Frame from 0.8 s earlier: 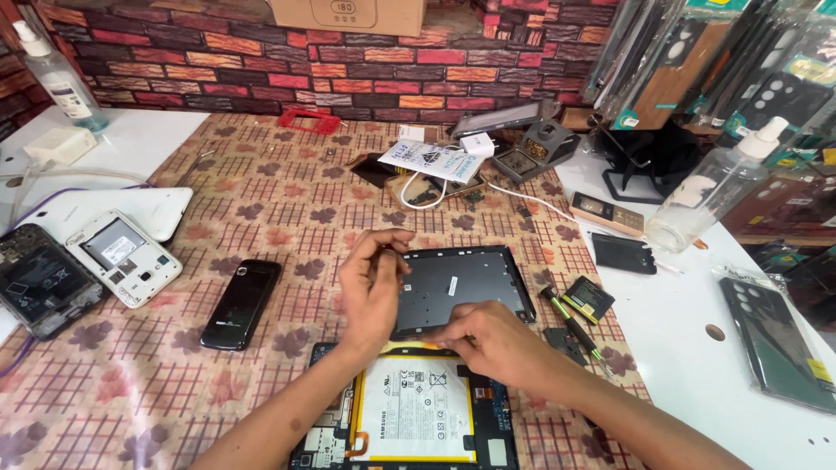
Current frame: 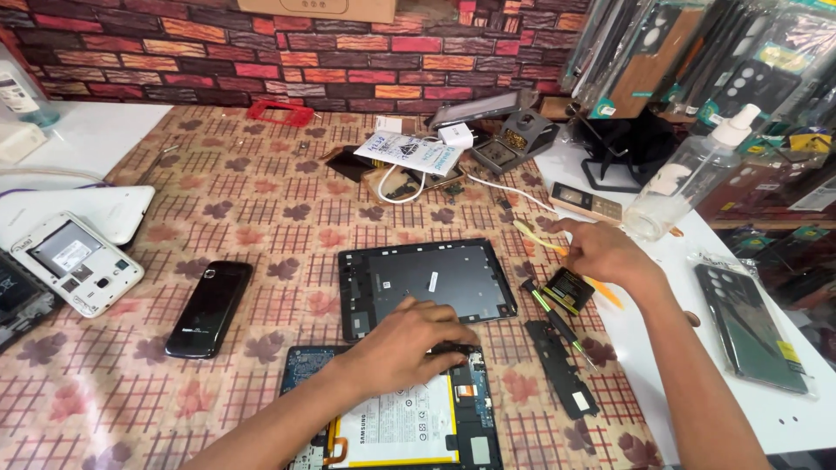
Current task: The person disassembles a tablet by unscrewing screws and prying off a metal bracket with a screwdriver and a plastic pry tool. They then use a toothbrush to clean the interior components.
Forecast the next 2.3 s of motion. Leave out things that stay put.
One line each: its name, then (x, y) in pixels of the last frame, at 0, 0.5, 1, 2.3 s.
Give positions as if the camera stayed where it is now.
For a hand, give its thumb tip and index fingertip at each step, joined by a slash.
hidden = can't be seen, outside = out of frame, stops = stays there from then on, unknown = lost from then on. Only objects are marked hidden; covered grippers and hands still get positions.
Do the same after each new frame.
long flat black bracket: (562, 368) (562, 368) (538, 345) (472, 409)
left hand: (462, 364)/(472, 344) (454, 353)/(457, 339) (439, 320)/(453, 315) (450, 367)/(461, 358)
right hand: (576, 261)/(550, 227) (564, 404)/(513, 307) (516, 361)/(494, 312) (466, 349)/(449, 327)

